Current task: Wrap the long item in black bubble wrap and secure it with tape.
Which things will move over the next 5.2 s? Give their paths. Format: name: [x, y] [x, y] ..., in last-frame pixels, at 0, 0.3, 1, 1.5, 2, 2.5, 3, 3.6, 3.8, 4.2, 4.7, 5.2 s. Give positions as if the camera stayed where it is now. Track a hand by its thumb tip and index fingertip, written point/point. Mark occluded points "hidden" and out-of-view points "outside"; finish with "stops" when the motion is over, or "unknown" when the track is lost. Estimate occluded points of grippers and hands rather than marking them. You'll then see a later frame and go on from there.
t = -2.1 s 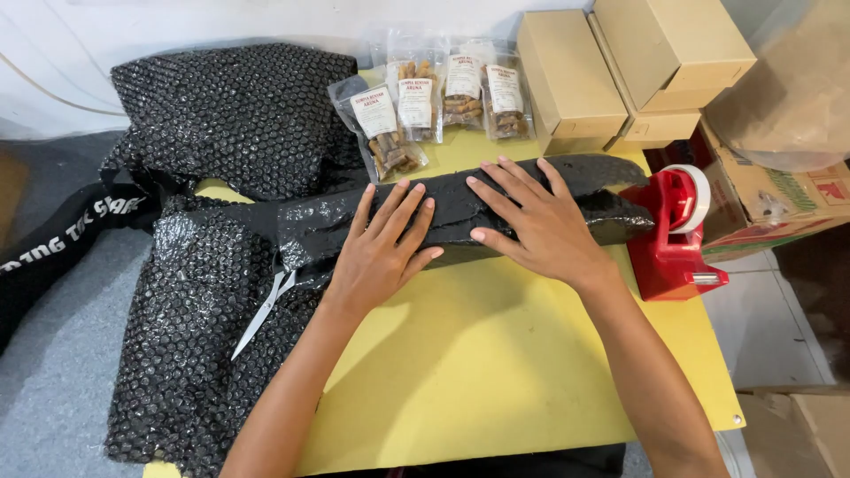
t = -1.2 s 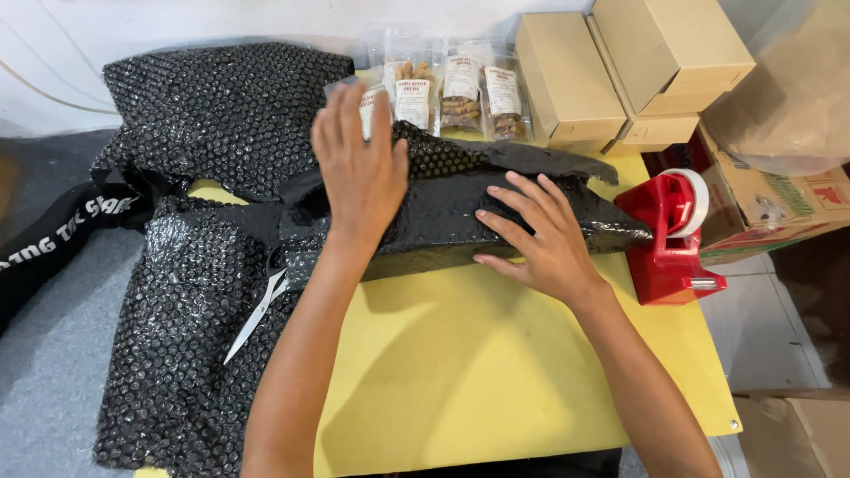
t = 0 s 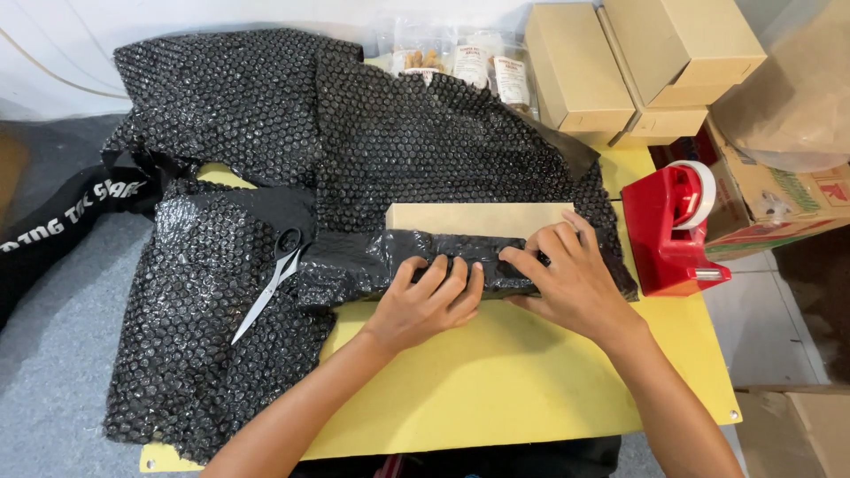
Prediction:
black bubble wrap sheet: [458, 179] [458, 181] [408, 273] [432, 292] [462, 291] [474, 283] [499, 290] [495, 271] stops
long cardboard box: [481, 232] [489, 230] [502, 265] [503, 259] [486, 222] [482, 201] [501, 196] [488, 183] [490, 182] [489, 207] [498, 249] [495, 239]
left hand: [482, 305]/[477, 271] [455, 237]/[444, 200] [482, 287]/[452, 316] [511, 341]/[502, 333] [555, 328]/[545, 280] [548, 331]/[538, 288] [512, 278]/[504, 278] [420, 213]/[398, 199] [426, 212]/[405, 198] [408, 233]/[398, 208] [413, 287]/[400, 241] [384, 281]/[399, 257]
right hand: [512, 291]/[504, 256] [510, 298]/[499, 233] [590, 248]/[566, 208] [515, 240]/[519, 189] [488, 193]/[467, 175] [514, 189]/[510, 171] [584, 176]/[585, 170] [548, 179]/[552, 149] [564, 173]/[560, 130] [562, 210]/[561, 163] [571, 244]/[560, 199] [627, 234]/[592, 203]

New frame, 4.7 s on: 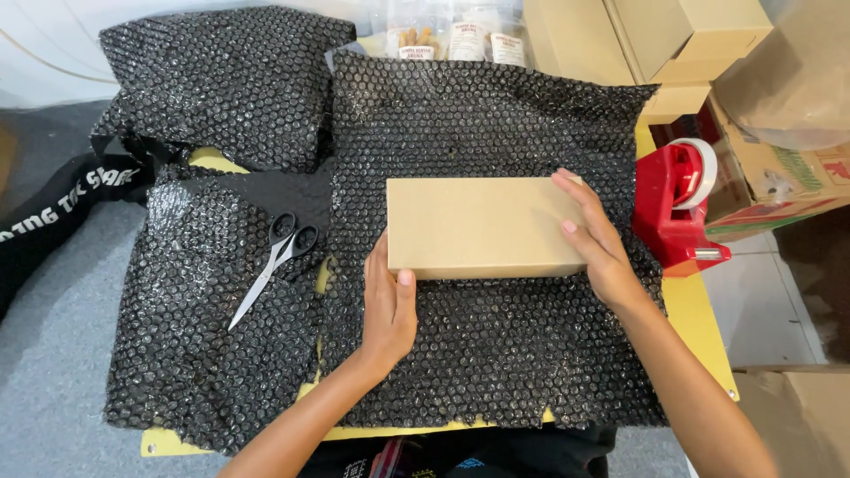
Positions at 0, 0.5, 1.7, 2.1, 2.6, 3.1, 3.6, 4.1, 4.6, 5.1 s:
black bubble wrap sheet: [489, 272] [489, 272] [476, 214] [475, 181] [475, 156] [468, 152] [476, 151] [483, 162] [493, 186] [499, 203]
long cardboard box: [486, 227] [483, 217] [483, 217] [483, 217] [483, 217] [483, 217] [488, 204] [500, 202] [507, 202] hidden
left hand: [403, 269]/[391, 224] [377, 265]/[391, 240] [417, 381]/[423, 351] [379, 316]/[392, 311] [371, 238]/[373, 233] [480, 286]/[501, 237] [450, 289]/[497, 226] [451, 278]/[498, 225] [462, 266]/[497, 208] [475, 260]/[495, 221]
right hand: [564, 223]/[554, 177] [622, 212]/[587, 181] [538, 380]/[531, 339] [581, 303]/[565, 292] [563, 215]/[564, 209] [553, 208]/[564, 202] [537, 274]/[515, 220] [552, 278]/[521, 224] [558, 248]/[523, 212] [559, 233]/[530, 218]

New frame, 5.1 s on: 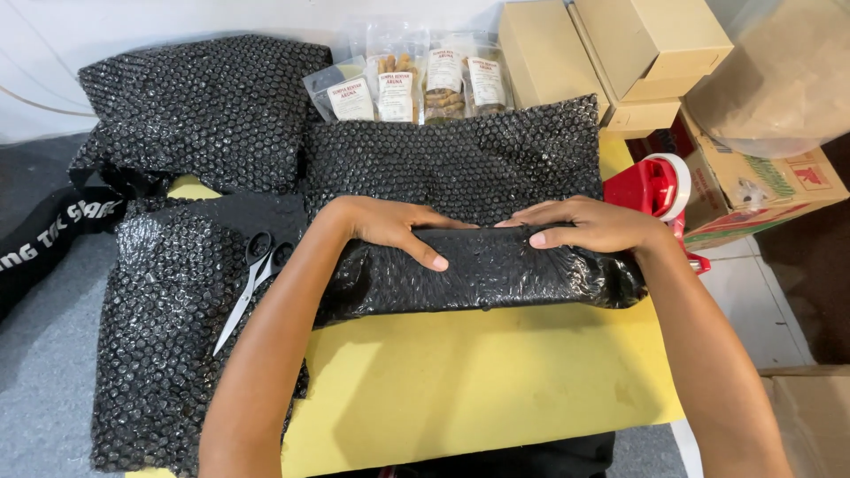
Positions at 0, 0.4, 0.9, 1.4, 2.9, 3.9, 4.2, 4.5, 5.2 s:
black bubble wrap sheet: [465, 219] [472, 221] [477, 224] [472, 219] [466, 222] [462, 235] [454, 239] [459, 250] [476, 241]
left hand: [453, 274]/[475, 235] [450, 260]/[444, 206] [495, 296]/[513, 207] [494, 295]/[510, 207] [446, 303]/[439, 203] [398, 181]/[394, 191] [409, 183]/[400, 208] [457, 238]/[418, 156] [480, 297]/[488, 184]
right hand: [535, 245]/[508, 231] [527, 236]/[501, 237] [565, 197]/[535, 186] [575, 211]/[547, 196] [507, 304]/[492, 208] [502, 236]/[482, 195] [519, 219]/[495, 208] [508, 219]/[491, 219] [548, 242]/[539, 199]

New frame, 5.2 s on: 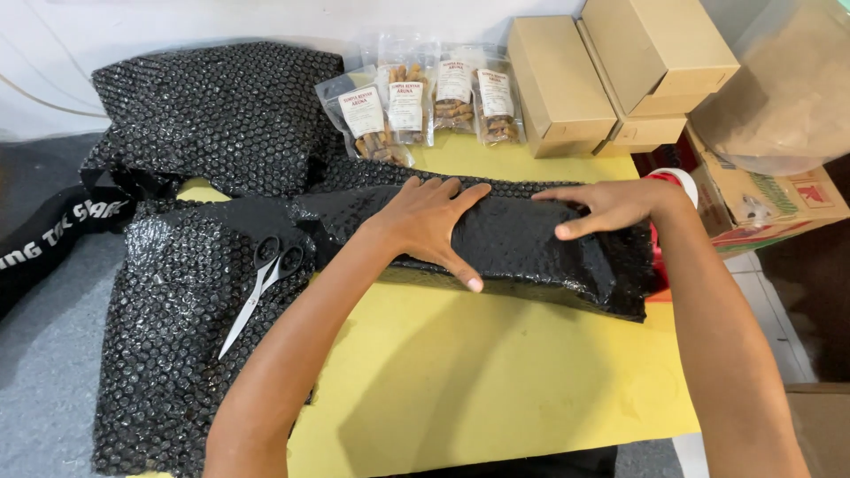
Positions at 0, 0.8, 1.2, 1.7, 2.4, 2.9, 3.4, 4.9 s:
black bubble wrap sheet: [478, 239] [459, 231] [451, 231] [463, 238] [466, 228] [471, 226] [474, 226] [476, 173]
left hand: [481, 292]/[491, 184] [333, 159]/[314, 163] [318, 208]/[300, 200] [436, 166]/[439, 157] [467, 170]/[446, 152] [465, 155]/[443, 154] [415, 224]/[397, 178] [441, 196]/[431, 196]
right hand: [548, 240]/[539, 200] [486, 224]/[487, 190] [489, 223]/[490, 190] [516, 168]/[513, 159] [521, 186]/[520, 173] [532, 219]/[529, 187] [532, 223]/[532, 185] [534, 181]/[532, 161]

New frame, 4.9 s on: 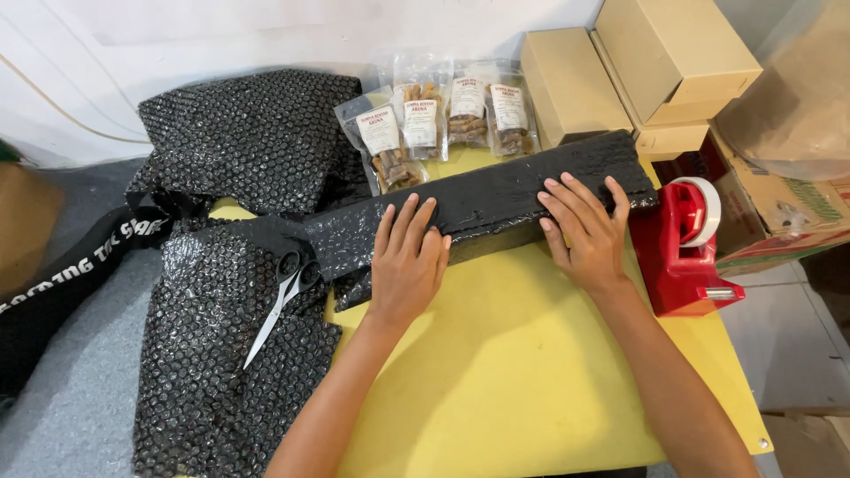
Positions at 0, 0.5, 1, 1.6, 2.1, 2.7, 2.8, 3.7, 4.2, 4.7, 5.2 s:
left hand: [446, 234]/[435, 233] [453, 241]/[440, 236] [421, 245]/[402, 213] [401, 230]/[392, 212] [412, 212]/[400, 226] [504, 223]/[502, 190] [501, 222]/[503, 193] [511, 222]/[507, 200] [517, 221]/[513, 200] stops
right hand: [541, 216]/[538, 195] [507, 236]/[496, 208] [510, 226]/[501, 203] [522, 223]/[526, 199] [529, 217]/[537, 195] [513, 232]/[513, 204] [496, 240]/[498, 207] [569, 228]/[570, 206] [712, 265]/[731, 259] [702, 267]/[704, 272] [731, 272]/[722, 283]

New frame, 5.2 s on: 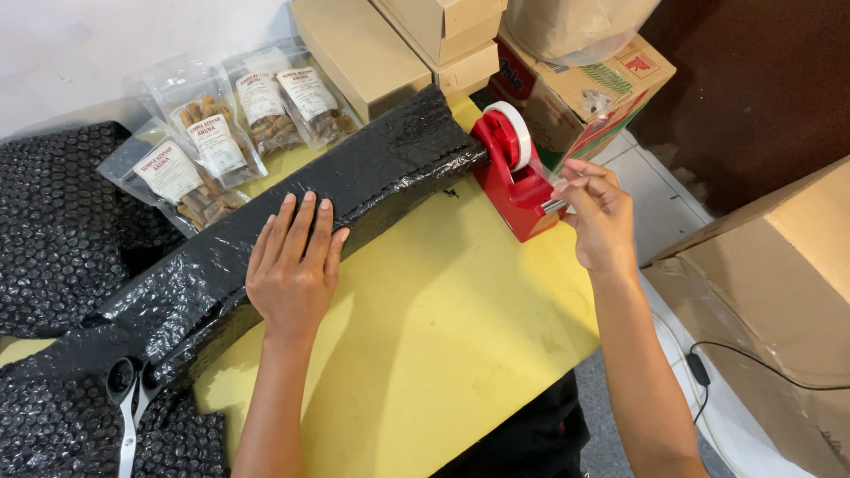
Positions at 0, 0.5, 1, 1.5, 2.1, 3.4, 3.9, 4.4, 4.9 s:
black bubble wrap sheet: [303, 228] [300, 230] [297, 230] [291, 227] [283, 231] [273, 214] [279, 212] [285, 214] [286, 218]
piece of clear tape: [546, 174] [545, 186] [546, 192] [548, 201] hidden [348, 192] [335, 204] [320, 210] [336, 199]
left hand: [346, 224]/[329, 204] [346, 224]/[330, 205] [344, 223]/[330, 203] [341, 225]/[325, 206] [332, 230]/[317, 212] [305, 238]/[308, 223] stops
right hand: [559, 186]/[557, 197] [561, 206]/[560, 208] [556, 213]/[557, 214] [554, 209]/[559, 211] [457, 238]/[456, 216] [351, 208]/[342, 188] [341, 211]/[369, 187] [323, 216]/[348, 190] [342, 206]/[366, 180]

